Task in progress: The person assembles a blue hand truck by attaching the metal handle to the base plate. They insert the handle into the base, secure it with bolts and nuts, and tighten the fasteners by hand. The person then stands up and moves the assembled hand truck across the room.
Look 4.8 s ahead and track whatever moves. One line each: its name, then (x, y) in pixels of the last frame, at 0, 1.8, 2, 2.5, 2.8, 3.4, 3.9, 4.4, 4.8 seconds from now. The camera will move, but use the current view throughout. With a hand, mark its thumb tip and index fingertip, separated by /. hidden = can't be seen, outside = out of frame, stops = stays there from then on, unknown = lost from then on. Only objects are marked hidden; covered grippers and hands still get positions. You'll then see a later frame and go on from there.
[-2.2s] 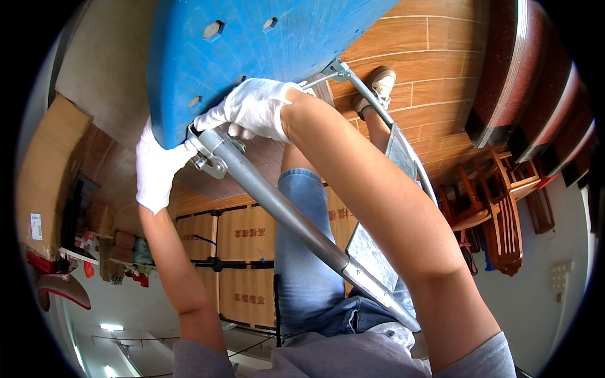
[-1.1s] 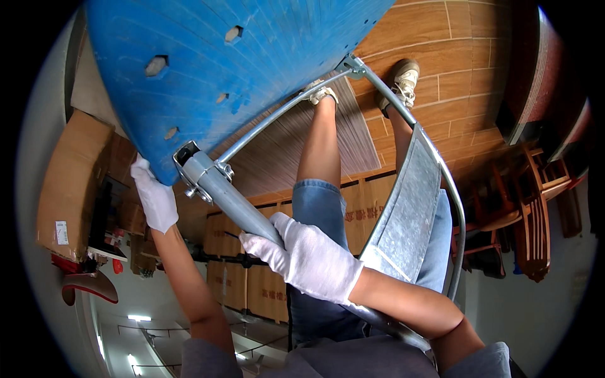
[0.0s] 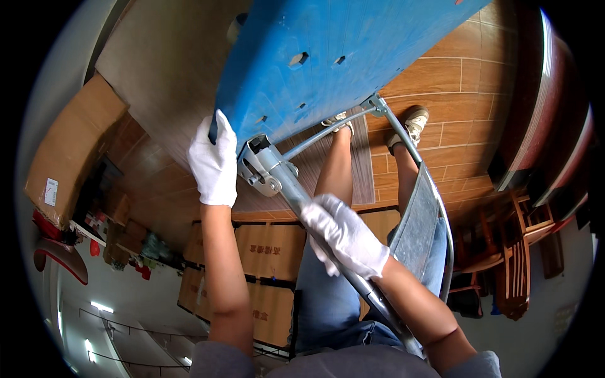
blue hand truck with metal handle: (326, 59) (321, 61) (330, 52) (340, 17) (345, 13) (345, 19) (340, 21) (342, 23) (347, 15)
left hand: (220, 118)/(225, 118) (213, 111)/(219, 123) (223, 102)/(229, 123) (227, 96)/(230, 115) (230, 95)/(234, 113) (223, 99)/(231, 120) (219, 94)/(231, 116) (226, 94)/(233, 111) (192, 109)/(224, 106)
right hand: (306, 207)/(305, 218) (263, 136)/(269, 145) (265, 131)/(271, 134) (248, 135)/(265, 127) (251, 135)/(267, 129) (255, 129)/(276, 134) (257, 140)/(268, 134) (263, 136)/(277, 130) (252, 130)/(274, 127)

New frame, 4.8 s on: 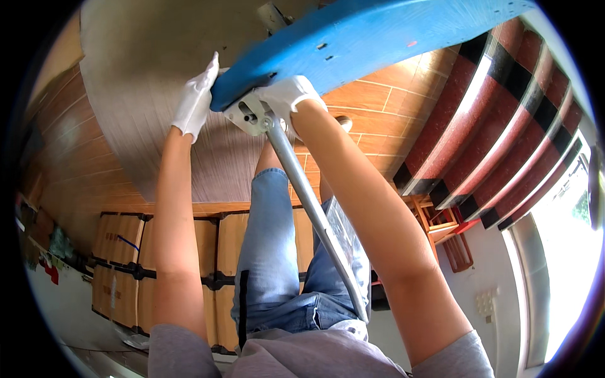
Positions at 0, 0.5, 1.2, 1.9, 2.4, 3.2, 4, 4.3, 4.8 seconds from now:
blue hand truck with metal handle: (359, 45) (352, 46) (386, 70) (380, 75) (377, 75) (395, 95) (403, 133) (398, 137) (399, 144)
left hand: (213, 58)/(228, 69) (191, 57)/(218, 60) (253, 80)/(265, 96) (298, 108)/(289, 122) (286, 106)/(280, 115) (225, 114)/(244, 111) (251, 107)/(270, 101) (251, 105)/(269, 99) (258, 100)/(267, 96)
right hand: (257, 94)/(266, 99) (284, 163)/(300, 172) (322, 200)/(329, 210) (333, 212)/(338, 215) (321, 208)/(329, 215) (335, 221)/(342, 225) (355, 242)/(354, 233) (358, 242)/(357, 233) (354, 248)/(354, 238)

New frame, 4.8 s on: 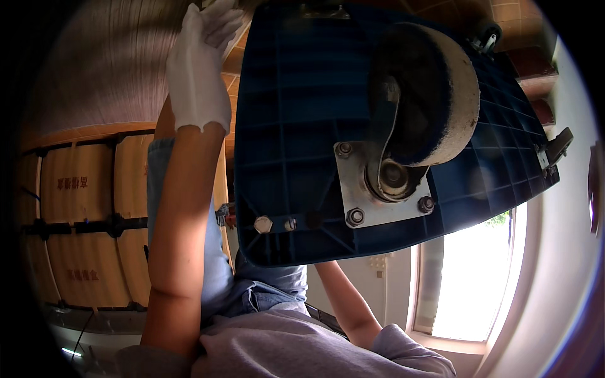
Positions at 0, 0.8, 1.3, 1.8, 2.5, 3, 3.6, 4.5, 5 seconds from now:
blue hand truck with metal handle: (378, 130) (375, 130) (376, 126) (376, 128) (376, 126) (408, 121) (359, 65) (317, 13) (399, 73)
left hand: (206, 16)/(224, 7) (197, 0)/(228, 0) (187, 3)/(220, 1) (191, 1)/outside (221, 9)/outside (195, 19)/(215, 4) (149, 75)/(156, 40) (156, 69)/(156, 34) (232, 71)/(201, 83)
right hand: (294, 239)/(293, 226) (294, 238)/(294, 224) (297, 237)/(298, 222) (295, 234)/(296, 220) (289, 231)/(290, 216) (285, 221)/(289, 217) (268, 242)/(274, 231) (334, 219)/(337, 204) (273, 186)/(257, 140)

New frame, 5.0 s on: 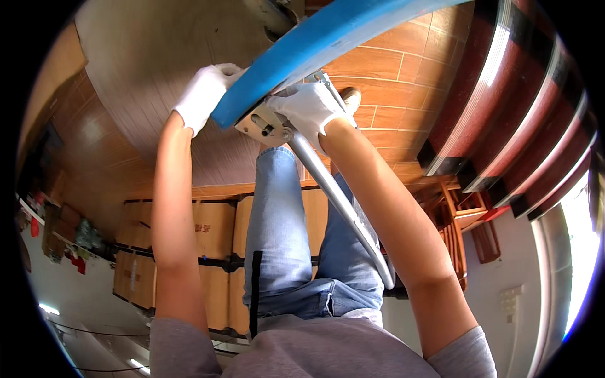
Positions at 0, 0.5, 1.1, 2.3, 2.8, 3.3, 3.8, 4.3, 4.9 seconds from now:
blue hand truck with metal handle: (312, 45) (335, 41) (351, 32) (328, 47) (338, 40) (338, 47) (336, 51) (353, 44) (335, 50)
left hand: (249, 71)/(249, 83) (256, 73)/(253, 80) (260, 72)/(259, 79) (256, 71)/(261, 76) (254, 77)/(259, 82) (254, 75)/(249, 82) (266, 76)/(260, 82) (269, 84)/(271, 84) (266, 77)/(261, 79)
right hand: (270, 101)/(276, 101) (290, 117)/(292, 107) (279, 103)/(291, 107) (272, 102)/(279, 97) (278, 103)/(285, 102) (285, 110)/(288, 106) (291, 109)/(290, 110) (307, 104)/(313, 101) (280, 100)/(283, 96)

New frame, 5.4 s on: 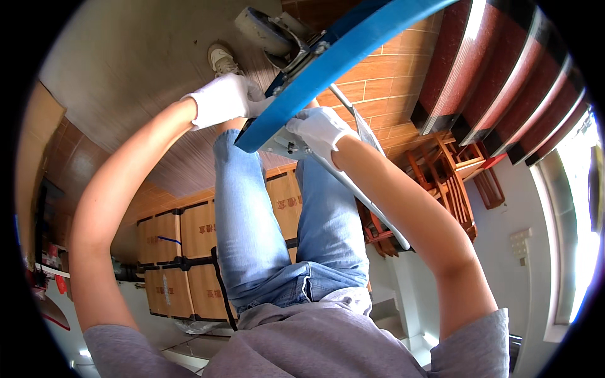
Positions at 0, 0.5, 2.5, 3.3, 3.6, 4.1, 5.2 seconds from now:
blue hand truck with metal handle: (340, 55) (368, 47) (320, 29) (320, 29) (320, 29) (320, 29) (257, 44)
left hand: (262, 108)/(249, 108) (285, 106)/(268, 110) (300, 119)/(317, 90) (365, 159)/(356, 154) (359, 177)/(353, 177) (359, 200)/(354, 206) (163, 86)/(174, 82)
right hand: (288, 122)/(285, 128) (299, 130)/(294, 102) (319, 170)/(322, 165) (373, 124)/(337, 105) (372, 129)/(336, 105) (348, 124)/(331, 106) (255, 147)/(261, 144)

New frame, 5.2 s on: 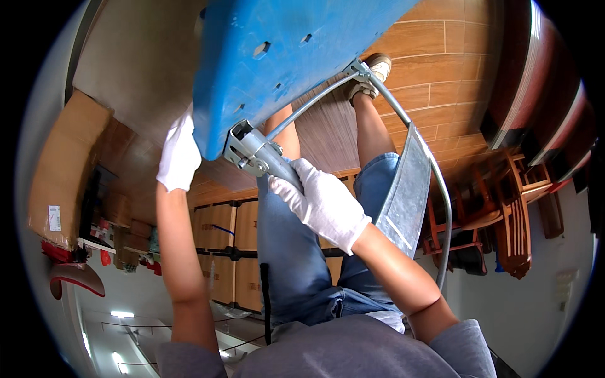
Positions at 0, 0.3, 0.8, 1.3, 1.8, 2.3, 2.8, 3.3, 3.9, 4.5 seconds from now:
blue hand truck with metal handle: (284, 52) (268, 66) (254, 61) (293, 52) (285, 54) (294, 62) (341, 73) (411, 63) (446, 65) (443, 49)
left hand: (185, 107)/(201, 99) (202, 104)/(203, 93) (183, 103)/(182, 90) (207, 100)/(213, 93) (211, 103)/(217, 100) (223, 114)/(229, 111) (213, 87)/(223, 71) (205, 148)/(224, 151) (227, 97)/(247, 93) (240, 98)/(253, 93)
right hand: (279, 183)/(291, 175) (277, 181)/(274, 189) (271, 191)/(275, 185) (314, 222)/(330, 208) (320, 226)/(334, 214) (340, 231)/(348, 218) (369, 233)/(374, 223) (381, 231)/(393, 225) (394, 230)/(400, 230) (386, 228)/(396, 227)

